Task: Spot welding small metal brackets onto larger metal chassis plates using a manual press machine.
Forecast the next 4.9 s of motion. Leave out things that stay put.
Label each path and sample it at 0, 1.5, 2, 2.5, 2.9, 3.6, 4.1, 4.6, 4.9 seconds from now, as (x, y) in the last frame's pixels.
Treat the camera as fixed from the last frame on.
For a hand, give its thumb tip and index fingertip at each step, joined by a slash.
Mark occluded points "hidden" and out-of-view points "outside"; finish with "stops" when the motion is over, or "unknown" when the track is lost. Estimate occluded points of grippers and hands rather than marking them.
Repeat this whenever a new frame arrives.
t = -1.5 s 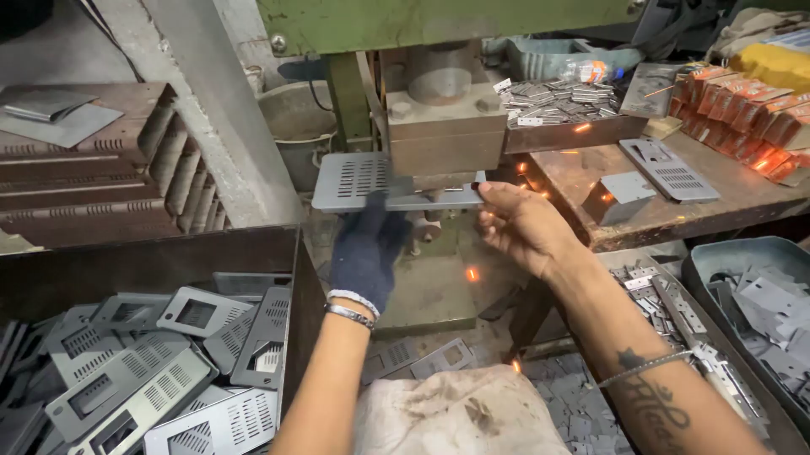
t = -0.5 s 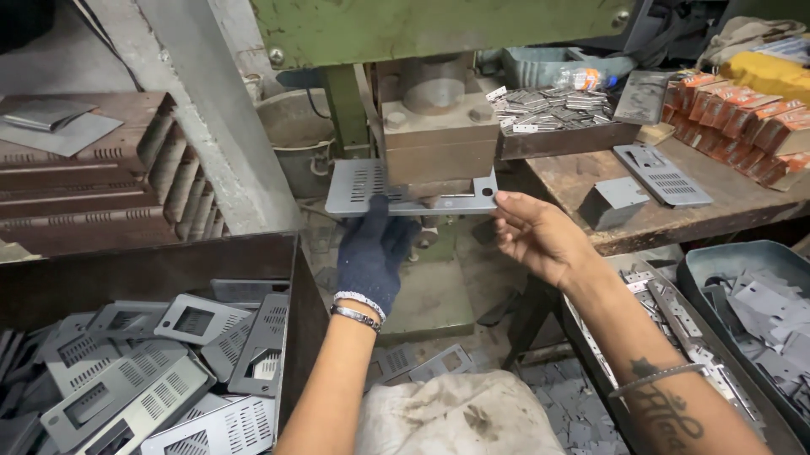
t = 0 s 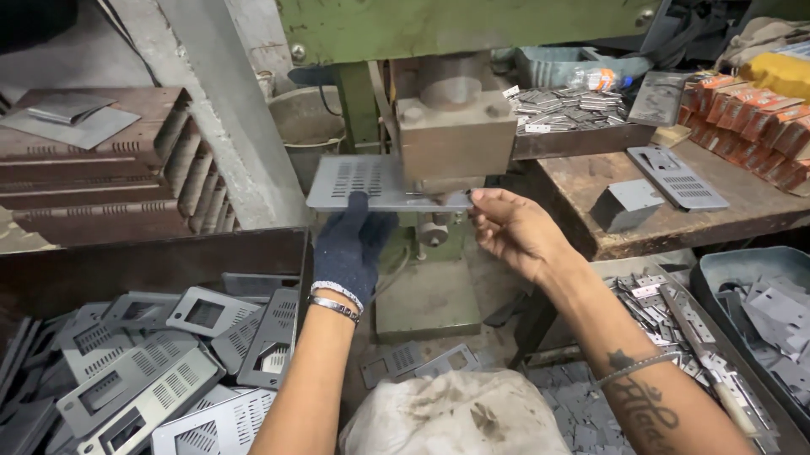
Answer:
grey slotted chassis plate: (390, 185) hidden (485, 262) (495, 277) (493, 277) (494, 273) (494, 271) (496, 267) (497, 265)
small square metal cover plate: (635, 195) (626, 181) (498, 294) (501, 308) (493, 306) (494, 303) (495, 301) (497, 297) (499, 295)
right hand: (481, 197)/(478, 197) (612, 204)/(649, 179) (506, 324)/(512, 264) (515, 289)/(518, 277) (513, 289)/(517, 276) (514, 288)/(517, 274) (515, 284)/(515, 271) (518, 278)/(518, 268) (519, 277)/(517, 266)

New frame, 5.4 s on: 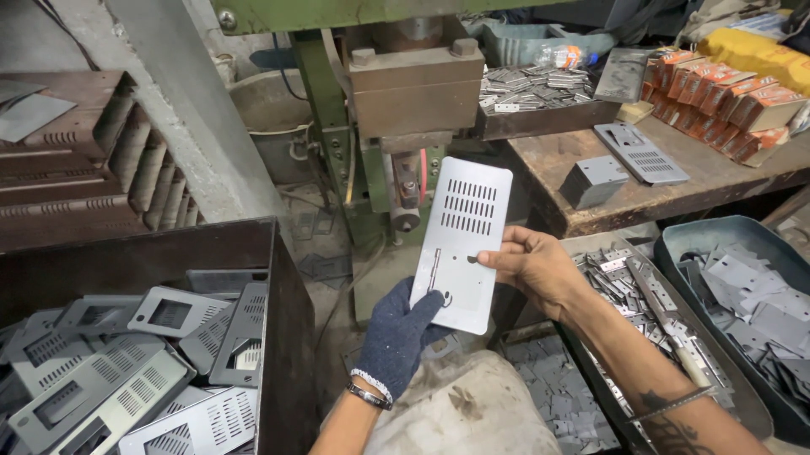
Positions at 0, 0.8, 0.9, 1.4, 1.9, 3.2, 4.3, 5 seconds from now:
grey slotted chassis plate: (462, 244) (464, 240) (464, 240) (471, 226) (423, 179) (421, 180) (416, 176) (679, 182)
small square metal cover plate: (459, 274) (461, 270) (461, 270) (469, 256) (431, 191) (428, 185) (424, 177) hidden
left hand: (436, 294)/(443, 284) (438, 292)/(446, 279) (437, 291)/(446, 278) (445, 275)/(455, 267) (417, 212)/(422, 205) (422, 218)/(405, 190) (417, 205)/(404, 184) (272, 289)/(273, 275)
right hand: (483, 256)/(484, 244) (485, 254)/(487, 237) (485, 253)/(487, 237) (493, 236)/(494, 223) (445, 165)/(442, 159) (443, 139)/(439, 137) (442, 133)/(445, 139) (643, 210)/(622, 214)

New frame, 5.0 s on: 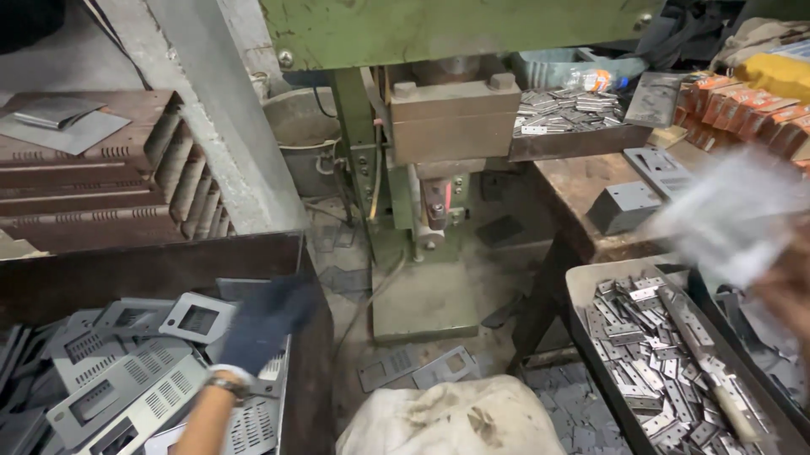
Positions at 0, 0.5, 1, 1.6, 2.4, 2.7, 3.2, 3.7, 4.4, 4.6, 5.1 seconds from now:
grey slotted chassis plate: (234, 427) (244, 417) (193, 390) (180, 269) (411, 270) (439, 278) (444, 291) (435, 288) (428, 283) (422, 283) (418, 283)
small metal hinge bracket: hidden hidden hidden hidden (536, 277) (471, 290) (475, 323) (461, 312) (464, 294) stops
left hand: (307, 300)/(308, 286) (246, 311)/(244, 303) (233, 334)/(242, 325) (249, 264)/(265, 259) (402, 303)/(407, 284) (442, 313)/(442, 291) (443, 327)/(448, 309) (429, 313)/(434, 296) (414, 301)/(418, 284) (410, 301)/(415, 286) (412, 305)/(420, 297)
right hand: (688, 244)/(665, 247) (686, 363)/(692, 351) (646, 386)/(657, 365) (620, 361)/(616, 336) (548, 288)/(532, 279) (494, 309)/(473, 286) (488, 330)/(495, 317) (488, 321)/(502, 298) (507, 315)/(503, 308) (506, 314)/(500, 305) (509, 308)/(500, 301)

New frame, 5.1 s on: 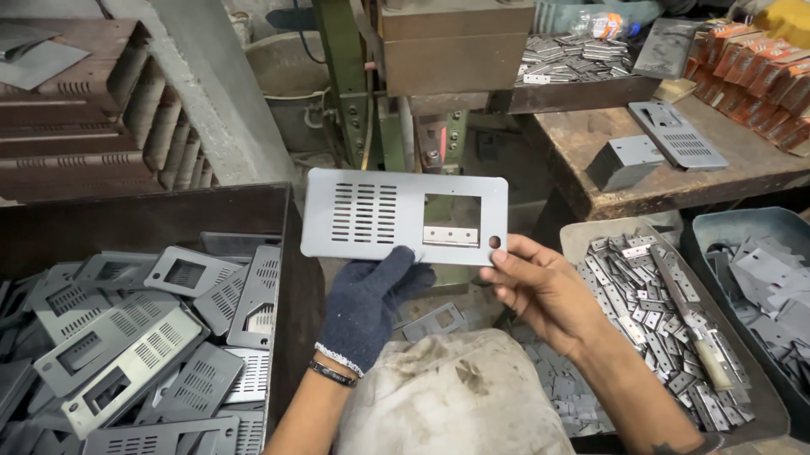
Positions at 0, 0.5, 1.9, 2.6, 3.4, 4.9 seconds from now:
grey slotted chassis plate: (405, 217) (406, 211) (393, 133) (401, 134) (380, 131) (417, 346)
small metal hinge bracket: (451, 235) (453, 228) (440, 138) (446, 139) (426, 141) (394, 364)
small square metal cover plate: (637, 150) (637, 150) (637, 150) (637, 150) (637, 150) (544, 166)
left hand: (400, 252)/(408, 244) (401, 246)/(410, 239) (357, 152)/(364, 152) (368, 151)/(367, 149) (343, 148)/(352, 148) (383, 373)/(402, 337)
right hand: (500, 254)/(491, 248) (503, 245)/(492, 240) (488, 141)/(488, 144) (504, 141)/(498, 143) (484, 143)/(480, 149) (553, 192)/(582, 162)

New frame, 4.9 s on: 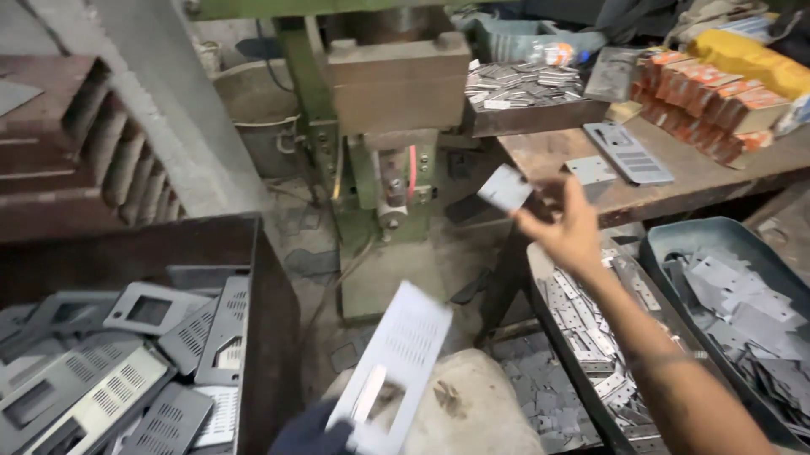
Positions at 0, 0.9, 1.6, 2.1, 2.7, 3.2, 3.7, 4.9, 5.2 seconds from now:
grey slotted chassis plate: (390, 373) (440, 266) (444, 258) (445, 256) (447, 254) (448, 253) (463, 222) (418, 193) (418, 189)
small metal hinge bracket: (367, 393) (413, 284) (412, 281) (414, 279) (415, 277) (416, 275) (434, 246) (392, 198) (391, 192)
small square metal cover plate: (505, 190) (434, 297) (435, 293) (435, 291) (437, 289) (438, 287) (458, 256) (419, 197) (420, 190)
left hand: (356, 403)/(375, 365) (401, 310)/(413, 298) (405, 307)/(413, 294) (407, 307)/(415, 293) (409, 306)/(416, 294) (409, 303)/(416, 292) (433, 277)/(437, 268) (404, 230)/(387, 204) (408, 222)/(385, 195)
right hand: (515, 214)/(541, 184) (465, 273)/(467, 261) (467, 271)/(469, 257) (469, 268)/(471, 254) (470, 267)/(473, 252) (470, 265)/(472, 250) (491, 234)/(487, 218) (441, 165)/(450, 162) (439, 153)/(443, 152)

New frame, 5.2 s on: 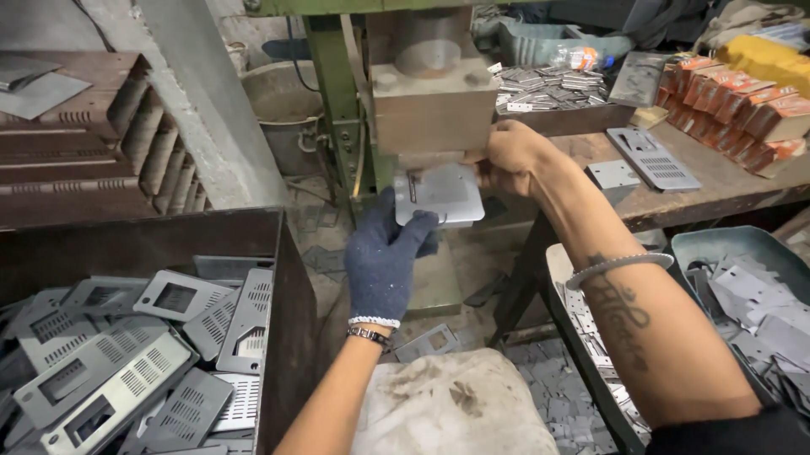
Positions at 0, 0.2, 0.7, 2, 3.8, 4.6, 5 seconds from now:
grey slotted chassis plate: (437, 187) (437, 186) (437, 179) (429, 164) hidden hidden hidden
small metal hinge bracket: (410, 190) (410, 188) (410, 183) (405, 167) hidden hidden hidden
small square metal cover plate: (442, 187) (442, 186) (442, 180) (437, 164) hidden hidden hidden
grey slotted chassis plate: (187, 413) (187, 413) (187, 413) (187, 413) (147, 433) (125, 375) (144, 276)
small metal hinge bracket: hidden hidden hidden hidden hidden (626, 394) (625, 373)
left hand: (427, 219)/(404, 192) (426, 218)/(401, 190) (427, 216)/(407, 191) (416, 210)/(397, 180) (140, 359)/(138, 347) (61, 399)/(77, 379) (128, 315)/(143, 297)
right hand: (458, 152)/(462, 151) (460, 152)/(466, 153) (458, 150)/(471, 151) (453, 134)/(469, 138) unknown

